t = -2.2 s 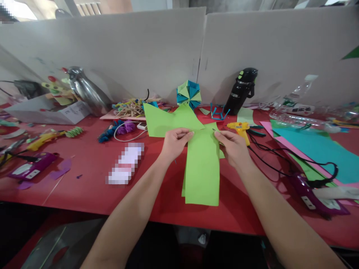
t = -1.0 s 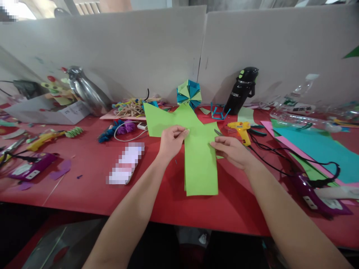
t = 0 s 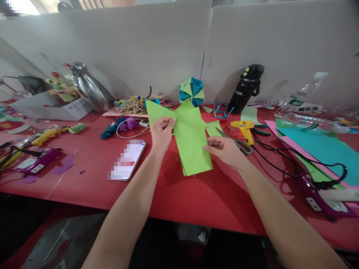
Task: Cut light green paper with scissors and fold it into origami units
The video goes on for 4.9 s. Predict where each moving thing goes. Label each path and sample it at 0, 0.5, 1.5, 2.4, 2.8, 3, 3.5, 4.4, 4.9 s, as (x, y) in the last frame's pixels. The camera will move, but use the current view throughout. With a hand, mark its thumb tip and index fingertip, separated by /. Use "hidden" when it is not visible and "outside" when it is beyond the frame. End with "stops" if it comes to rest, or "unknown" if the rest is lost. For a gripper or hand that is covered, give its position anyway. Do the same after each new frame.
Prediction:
folded light green paper rectangle: (192, 143) (187, 138) (188, 134) (203, 141) (197, 191) (195, 187) (196, 183) stops
left hand: (176, 119)/(173, 122) (169, 116)/(164, 120) (164, 119)/(162, 120) (176, 124)/(178, 127) (208, 146)/(204, 149) (207, 151)/(204, 150) (206, 146)/(202, 146) stops
right hand: (202, 147)/(205, 145) (202, 148)/(204, 147) (213, 143)/(210, 132) (225, 131)/(225, 136) (207, 155)/(205, 157) (204, 155)/(206, 159) (206, 145)/(207, 149) stops

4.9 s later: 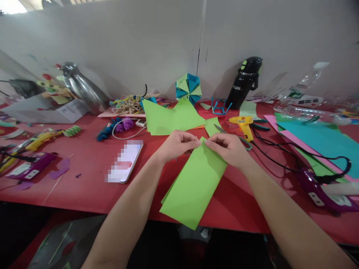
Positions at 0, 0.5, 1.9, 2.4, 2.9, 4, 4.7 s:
folded light green paper rectangle: (195, 182) (193, 179) (203, 152) (206, 143) (209, 140) (210, 139) (207, 138)
left hand: (203, 142)/(201, 146) (203, 140)/(201, 145) (190, 123)/(190, 129) (199, 134)/(195, 135) (198, 134)/(197, 136) (198, 136)/(197, 138) (198, 135)/(194, 138)
right hand: (204, 144)/(206, 148) (204, 141)/(206, 145) (205, 138)/(206, 134) (206, 137)/(207, 131) (208, 137)/(210, 130) (208, 136)/(210, 129) (211, 132)/(212, 129)

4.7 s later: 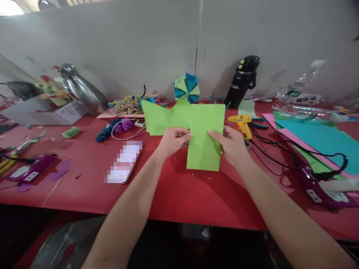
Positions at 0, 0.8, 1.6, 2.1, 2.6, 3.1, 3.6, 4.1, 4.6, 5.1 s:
folded light green paper rectangle: (205, 137) (202, 133) (190, 119) (189, 119) (199, 128) (200, 132) (201, 137) (206, 143) (207, 144) (207, 149)
left hand: (197, 135)/(193, 137) (189, 131)/(187, 134) (179, 122)/(178, 124) (178, 123)/(178, 125) (189, 130)/(185, 131) (190, 132)/(186, 132) (192, 135)/(189, 137) (196, 139)/(193, 142) (197, 140)/(194, 143) (197, 143)/(194, 147)
right hand: (210, 132)/(211, 128) (204, 138)/(205, 139) (202, 140)/(207, 137) (203, 140)/(207, 140) (205, 139)/(209, 138) (209, 134)/(211, 137) (212, 131)/(214, 134) (219, 126)/(221, 135) (223, 123)/(223, 124) (224, 122)/(225, 122)

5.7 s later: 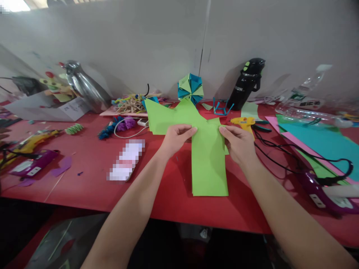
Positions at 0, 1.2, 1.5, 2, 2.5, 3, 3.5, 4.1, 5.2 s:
folded light green paper rectangle: (208, 159) (206, 159) (206, 160) (206, 161) (208, 160) (208, 160) (205, 165) (199, 162) (196, 160)
left hand: (198, 129)/(196, 131) (199, 131)/(194, 129) (198, 131)/(193, 129) (199, 133)/(195, 131) (200, 132)/(194, 129) (200, 131)/(194, 132) (190, 138)/(191, 139) (187, 137)/(189, 140) (188, 135)/(189, 135)
right hand: (219, 128)/(222, 127) (219, 129)/(221, 128) (219, 129)/(220, 128) (213, 132)/(213, 130) (211, 136)/(210, 132) (211, 136)/(210, 133) (200, 142)/(201, 132) (186, 166)/(189, 147) (187, 163)/(189, 147)

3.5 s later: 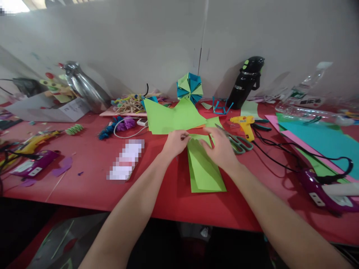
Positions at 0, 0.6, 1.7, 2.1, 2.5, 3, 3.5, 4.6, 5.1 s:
folded light green paper rectangle: (204, 164) (198, 162) (195, 159) (201, 149) (204, 143) (212, 136) (212, 137) (213, 125) (207, 184)
left hand: (189, 137)/(190, 138) (186, 136)/(188, 139) (187, 135)/(188, 135) (185, 124)/(184, 124) (186, 119)/(189, 125) (200, 141)/(198, 140) (200, 139)/(198, 140) (179, 121)/(174, 115) (201, 149)/(198, 143)
right hand: (199, 141)/(200, 131) (185, 166)/(188, 147) (186, 162)/(188, 146) (201, 148)/(202, 140) (203, 145)/(205, 139) (210, 139)/(212, 133) (209, 139)/(213, 134) (244, 135)/(221, 129) (210, 144)/(207, 148)

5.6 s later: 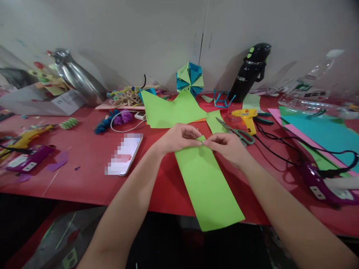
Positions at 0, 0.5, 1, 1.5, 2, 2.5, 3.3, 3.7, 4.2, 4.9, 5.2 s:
folded light green paper rectangle: (208, 183) (207, 184) (208, 174) (205, 159) (203, 157) (205, 151) (213, 146) (212, 143) (215, 135) (222, 131) (220, 131)
left hand: (204, 145)/(201, 139) (205, 146)/(204, 142) (199, 137)/(196, 136) (201, 128)/(193, 131) (195, 122)/(192, 129) (201, 131)/(194, 133) (206, 127)/(204, 134) (207, 133)/(201, 138) (200, 134)/(199, 140) (203, 134)/(199, 141) (204, 138)/(204, 133)
right hand: (203, 144)/(206, 147) (204, 140)/(207, 143) (211, 132)/(214, 137) (222, 124)/(223, 129) (216, 125)/(219, 129) (225, 122)/(226, 125) (234, 117)/(235, 121) (234, 116)/(235, 120) (242, 114)/(242, 118) (251, 113)/(251, 116) (246, 114)/(246, 116)

